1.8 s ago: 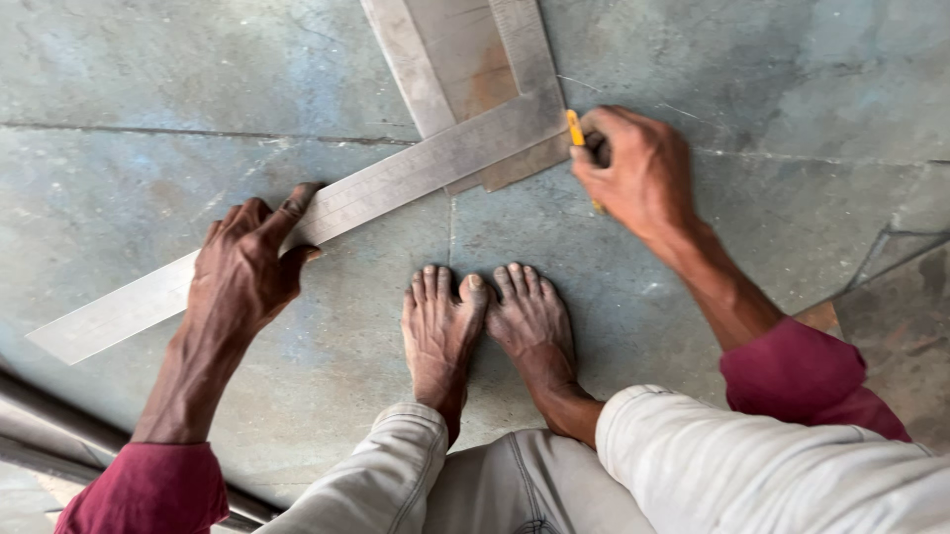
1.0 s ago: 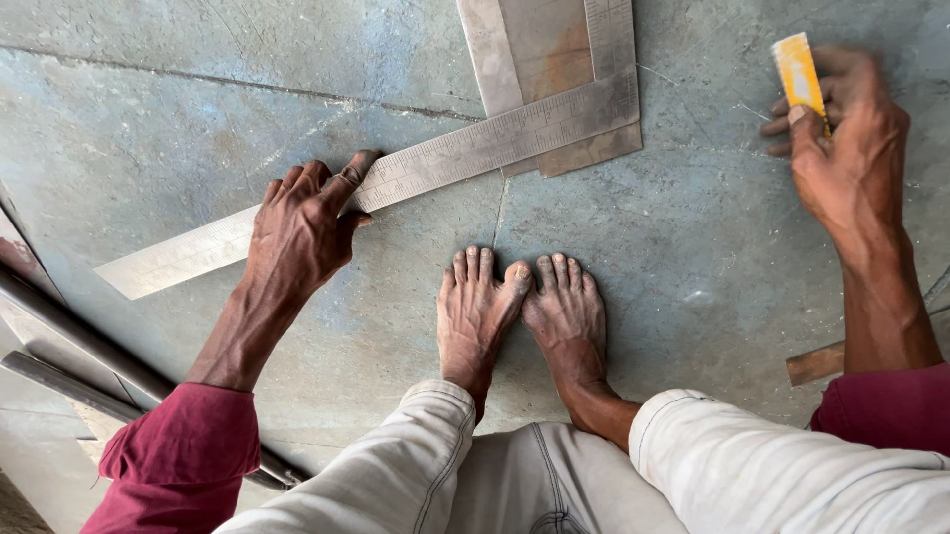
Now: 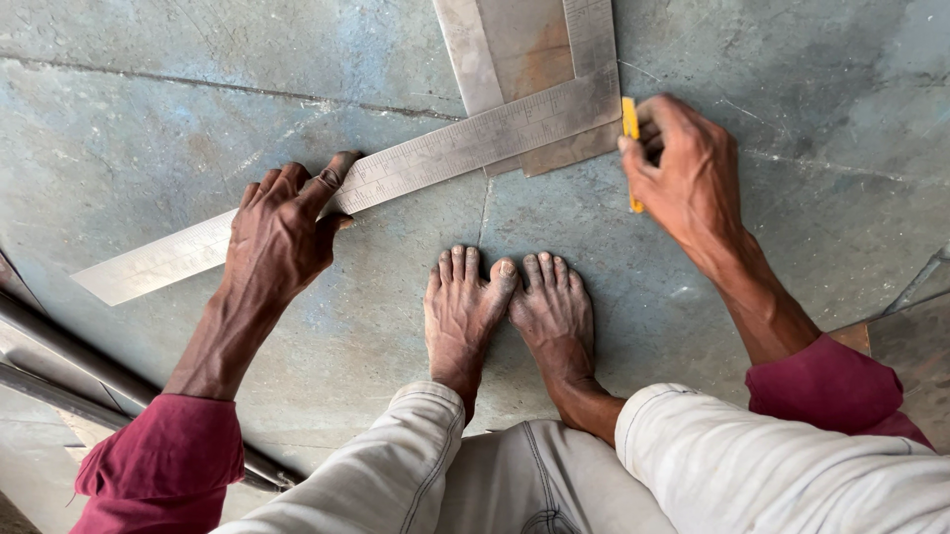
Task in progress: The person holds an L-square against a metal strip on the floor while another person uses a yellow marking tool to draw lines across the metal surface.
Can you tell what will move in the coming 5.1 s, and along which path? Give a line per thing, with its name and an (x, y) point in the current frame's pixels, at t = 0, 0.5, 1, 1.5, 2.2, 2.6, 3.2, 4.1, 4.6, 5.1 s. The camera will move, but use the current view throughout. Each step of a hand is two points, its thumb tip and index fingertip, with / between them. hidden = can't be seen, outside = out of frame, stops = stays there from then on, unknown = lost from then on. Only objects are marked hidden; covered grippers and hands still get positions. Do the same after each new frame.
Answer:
steel L-square ruler: (408, 166) (419, 163) (411, 162) (417, 173) (412, 166) (343, 130) outside (328, 15) (324, 12) (330, 18)
yellow marking blade: (632, 145) (582, 162) (572, 209) (570, 169) (605, 199) (621, 212) outside outside (539, 7) (515, 1)
long rusty metal strip: (525, 52) (525, 52) (525, 52) (525, 52) (522, 33) (524, 95) outside stops
left hand: (470, 277)/(480, 240) (355, 212)/(357, 150) (349, 217)/(348, 154) (350, 224)/(352, 162) (337, 228)/(333, 164) (291, 222)/(255, 148) (193, 39)/outside (272, 80)/outside stops
right hand: (632, 138)/(640, 130) (573, 180)/(579, 159) (563, 213)/(573, 191) (562, 185)/(565, 161) (624, 155)/(639, 127) (607, 217)/(619, 213) outside outside (548, 16)/outside (510, 23)/outside

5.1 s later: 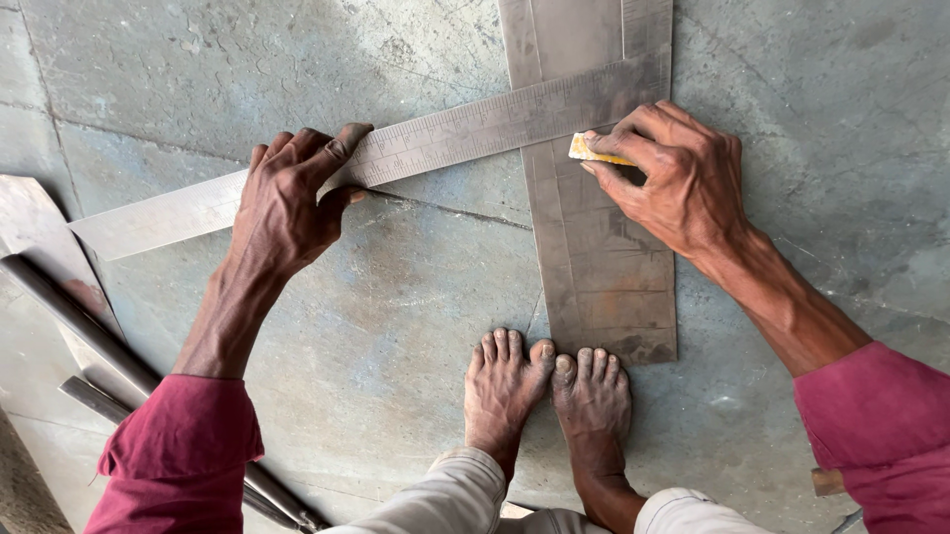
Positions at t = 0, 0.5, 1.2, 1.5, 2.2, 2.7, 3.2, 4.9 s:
steel L-square ruler: (423, 144) (425, 146) (422, 149) (422, 154) (435, 38) (539, 109) (546, 113) (562, 120)
yellow marking blade: (601, 151) (595, 233) (575, 162) (693, 286) (675, 216) (601, 282) (579, 283) (605, 285)
left hand: (365, 192)/(365, 130) (361, 192)/(357, 129) (362, 197)/(361, 138) (371, 210)/(348, 153) (480, 64)/(433, 43) (571, 54)/(500, 75) (577, 45)/(511, 79) (582, 16)/outside
right hand: (593, 168)/(601, 147) (596, 211)/(602, 197) (599, 200)/(615, 193) (657, 322)/(676, 285) (644, 233)/(680, 208) (585, 292)/(614, 292) (547, 309)/(600, 261) (583, 305)/(618, 254)

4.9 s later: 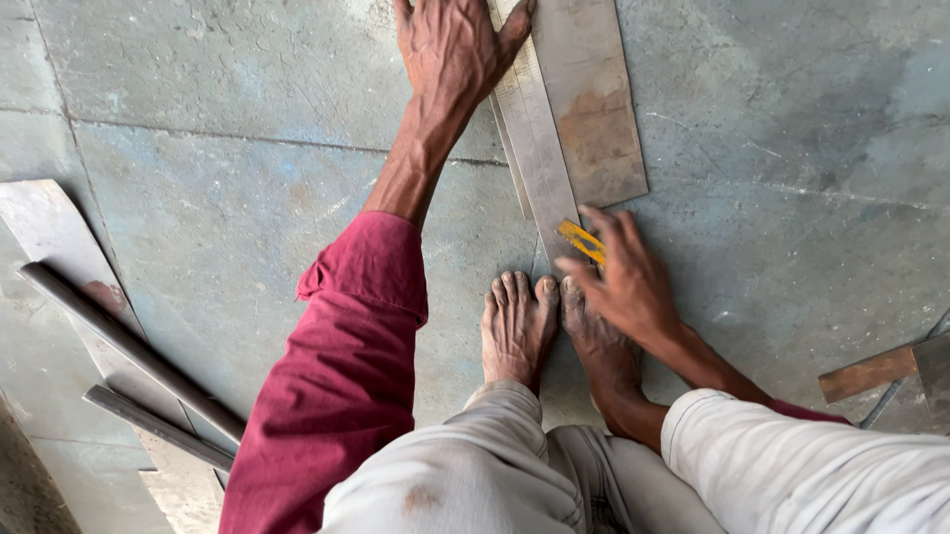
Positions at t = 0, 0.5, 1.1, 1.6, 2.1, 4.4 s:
steel L-square ruler: (522, 96) (516, 116) (516, 114) (515, 111) (506, 100) (520, 110)
yellow marking blade: (585, 242) (601, 284) (557, 239) (570, 240) (622, 83) outside
left hand: (525, 5)/outside (526, 38)/outside (524, 26)/outside (519, 21)/outside (515, 29)/outside (510, 86)/outside
right hand: (567, 264)/(591, 212) (611, 280)/(605, 265) (542, 282)/(582, 225) (585, 255)/(598, 229) (628, 106)/(636, 51) outside

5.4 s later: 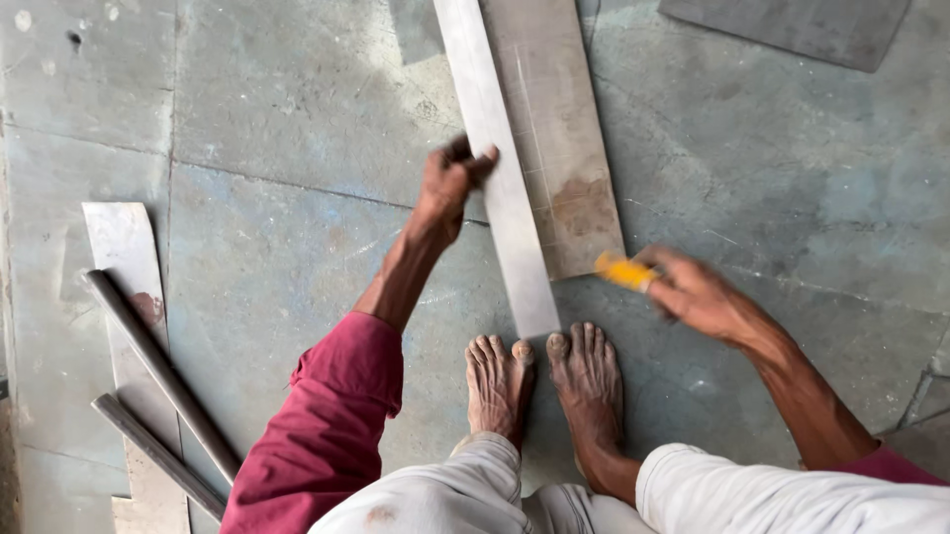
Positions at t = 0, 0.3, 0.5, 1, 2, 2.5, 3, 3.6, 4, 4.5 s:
steel L-square ruler: (487, 126) (379, 93) (411, 116) (499, 100) (508, 80) (496, 88) (507, 87) stops
yellow marking blade: (626, 273) (604, 241) (609, 282) outside (728, 25) (530, 313) (601, 137) (580, 111) (581, 121) (578, 109)
long rusty metal strip: (549, 126) (536, 135) (534, 137) (519, 100) stops
left hand: (499, 150)/(490, 133) (408, 110)/(387, 86) (418, 188)/(403, 152) (392, 169)/(396, 129) (486, 116)/(496, 53) (475, 127)/(483, 65) (485, 122)/(495, 63) (487, 126)/(497, 63) (487, 126)/(496, 63) (488, 121)/(498, 55)
right hand: (637, 291)/(631, 277) (592, 265)/(610, 262) (605, 285)/(617, 265) (679, 8)/outside (736, 32)/(717, 14) (527, 249)/(511, 225) (609, 140)/(600, 122) (572, 127)/(573, 103) (573, 125)/(586, 113) (572, 122)/(575, 100)

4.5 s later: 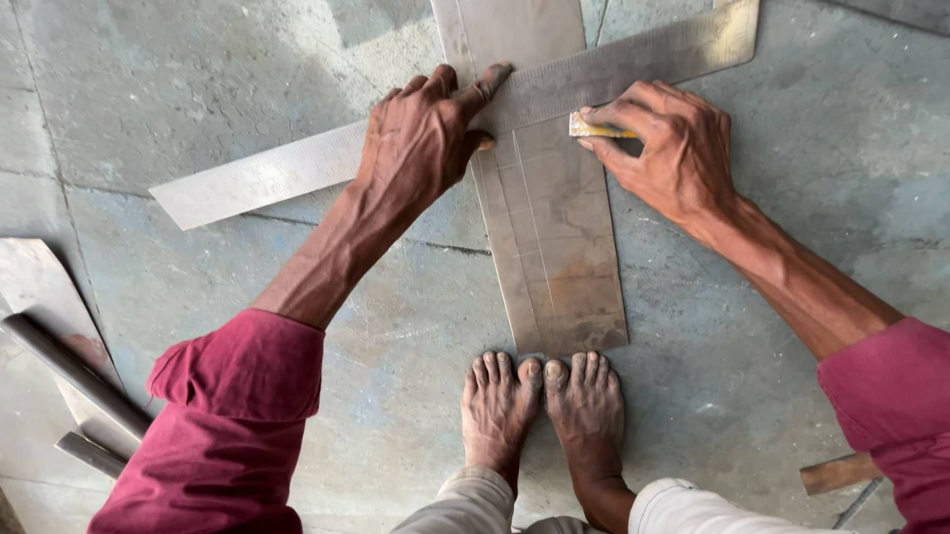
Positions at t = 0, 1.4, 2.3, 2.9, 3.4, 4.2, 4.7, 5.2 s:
steel L-square ruler: (517, 98) (489, 202) (499, 195) (497, 194) (488, 208) (479, 193) (759, 101) (669, 402)
yellow marking blade: (600, 128) (682, 118) (723, 183) (614, 210) (616, 241) (584, 272) (706, 243) (710, 318)
left hand: (490, 142)/(503, 62) (480, 229)/(475, 183) (510, 216)/(522, 163) (503, 213)/(523, 160) (506, 219)/(519, 167) (497, 210)/(510, 153) (628, 183)/(652, 109) (690, 255)/(699, 220)
right hand: (591, 143)/(597, 116) (658, 166)/(695, 132) (726, 186)/(716, 161) (601, 225)/(608, 202) (598, 272)/(603, 246) (561, 296)/(565, 260) (561, 321)/(575, 294) (567, 353)/(577, 349)

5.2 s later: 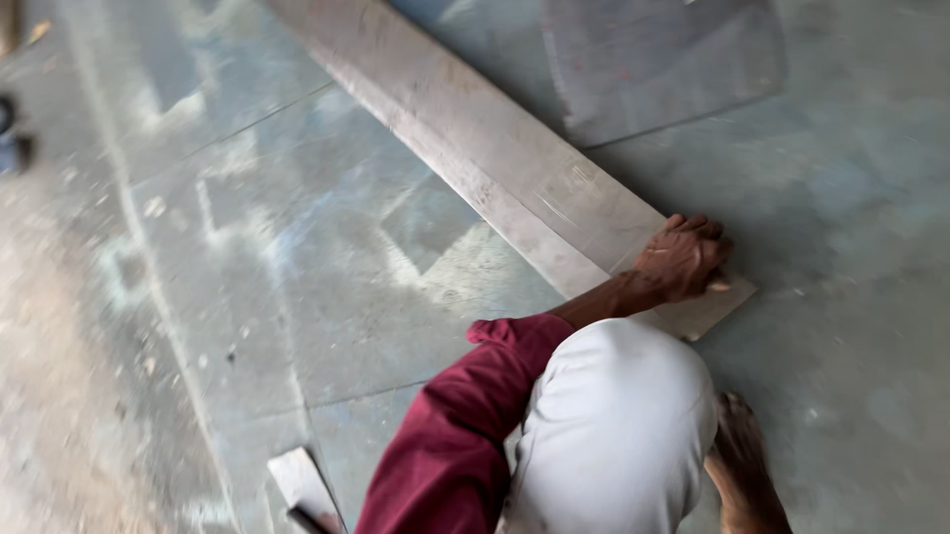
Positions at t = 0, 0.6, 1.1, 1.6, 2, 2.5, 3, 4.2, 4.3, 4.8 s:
steel L-square ruler: (831, 445) (716, 303) (663, 250) (660, 232) (657, 231) (656, 230) (651, 231) (674, 259) (668, 261) (665, 261)
yellow marking blade: (794, 335) (859, 418) (800, 395) (808, 395) (803, 391) (792, 388) (782, 390) (890, 425) (869, 427) (867, 437)
left hand: (728, 286)/(723, 260) (628, 173)/(651, 155) (543, 155)/(561, 121) (564, 121)/(563, 125) (568, 112)/(579, 105) (578, 140)/(570, 117) (563, 148)/(567, 119) (597, 134)/(600, 139) (581, 134)/(593, 137) (565, 148)/(581, 134)
right hand: (696, 422)/(704, 416) (754, 430)/(776, 408) (784, 410)/(813, 379) (787, 414)/(825, 383) (782, 412)/(818, 379) (771, 413)/(806, 373) (762, 411)/(794, 375) (844, 442)/(843, 433) (857, 445)/(847, 442) (859, 452)/(862, 444)

